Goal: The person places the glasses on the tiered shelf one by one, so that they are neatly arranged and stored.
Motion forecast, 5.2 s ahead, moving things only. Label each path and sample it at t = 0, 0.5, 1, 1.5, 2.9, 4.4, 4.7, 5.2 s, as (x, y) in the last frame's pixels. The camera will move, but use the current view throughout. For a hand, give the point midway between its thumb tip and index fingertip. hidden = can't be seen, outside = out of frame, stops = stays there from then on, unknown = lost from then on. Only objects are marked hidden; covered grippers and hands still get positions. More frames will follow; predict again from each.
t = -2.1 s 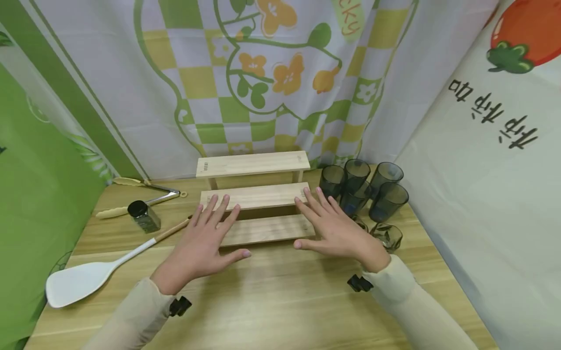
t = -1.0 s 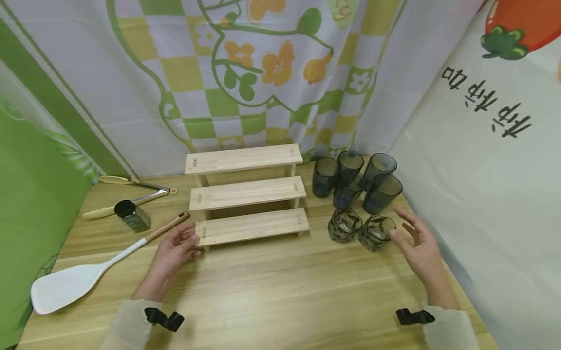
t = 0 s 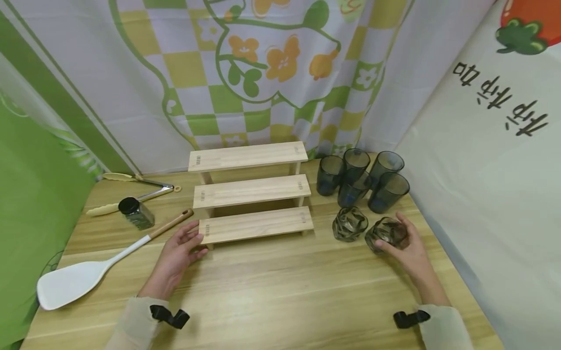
short faceted smoky glass: (386, 235) (385, 236) (396, 226) (278, 163) (206, 145) stops
right hand: (390, 226) (386, 228) (395, 218) (276, 156) (273, 147) (345, 226) stops

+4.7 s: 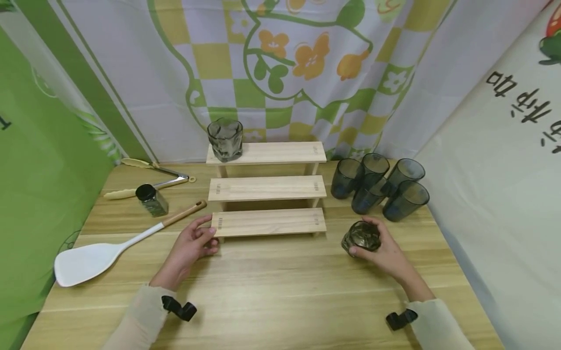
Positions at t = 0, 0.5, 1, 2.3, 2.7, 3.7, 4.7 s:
short faceted smoky glass: (361, 238) (360, 239) (356, 228) (305, 138) stops
right hand: (360, 232) (360, 232) (353, 220) (303, 129) (310, 127) (373, 178) (370, 191)

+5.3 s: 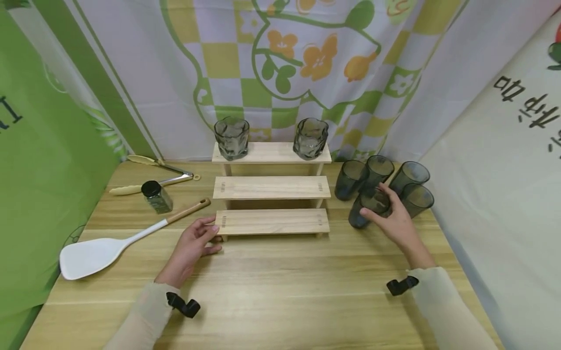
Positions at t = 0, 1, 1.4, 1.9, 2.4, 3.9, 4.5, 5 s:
tall blue-gray tumbler: (369, 207) (369, 206) (322, 186) (244, 169) (235, 168) stops
tall blue-gray tumbler: (417, 200) (417, 200) (417, 200) (417, 200) (417, 200) (406, 205) (404, 209) (404, 212)
right hand: (374, 196) (369, 195) (318, 173) (241, 154) (232, 153) (413, 191) (413, 198) (411, 197)

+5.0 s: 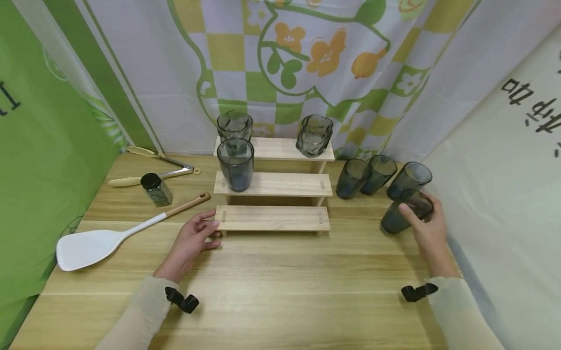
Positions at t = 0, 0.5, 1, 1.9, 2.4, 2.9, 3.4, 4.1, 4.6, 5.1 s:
tall blue-gray tumbler: (406, 213) (362, 183) (320, 169) stops
blue-gray tumbler: (352, 178) (352, 178) (352, 178) (352, 178) (352, 178) (352, 177) (353, 184) (355, 189) (368, 208) (280, 209)
right hand: (413, 198) (367, 169) (321, 156) (369, 163) (367, 171) (357, 167) (355, 173) (358, 179) (366, 195) (275, 199)

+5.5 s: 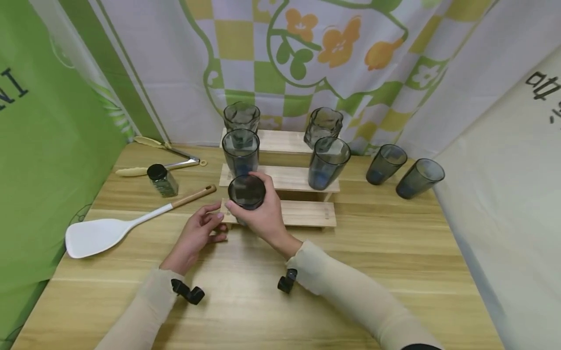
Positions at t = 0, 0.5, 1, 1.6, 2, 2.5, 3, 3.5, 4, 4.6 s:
blue-gray tumbler: (420, 178) (420, 178) (420, 178) (420, 178) (420, 178) (418, 180) (417, 184) (415, 191) (378, 204) (304, 202)
right hand: (243, 187) (248, 194) (255, 196) (417, 175) (434, 165) (424, 168) (424, 172) (421, 181) (379, 193) (302, 196)

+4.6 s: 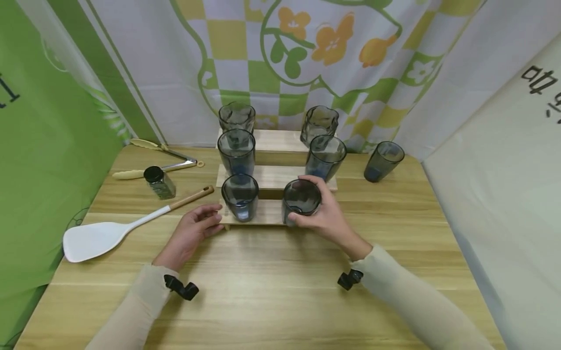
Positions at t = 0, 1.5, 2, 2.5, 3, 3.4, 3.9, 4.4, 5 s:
blue-gray tumbler: (301, 201) (288, 198) stops
blue-gray tumbler: (384, 161) (384, 161) (384, 161) (384, 161) (384, 163) (385, 163) (384, 164) (383, 170) (367, 186)
right hand: (298, 196) (339, 197) (390, 158) (396, 152) (391, 154) (391, 153) (390, 153) (387, 159) (370, 175)

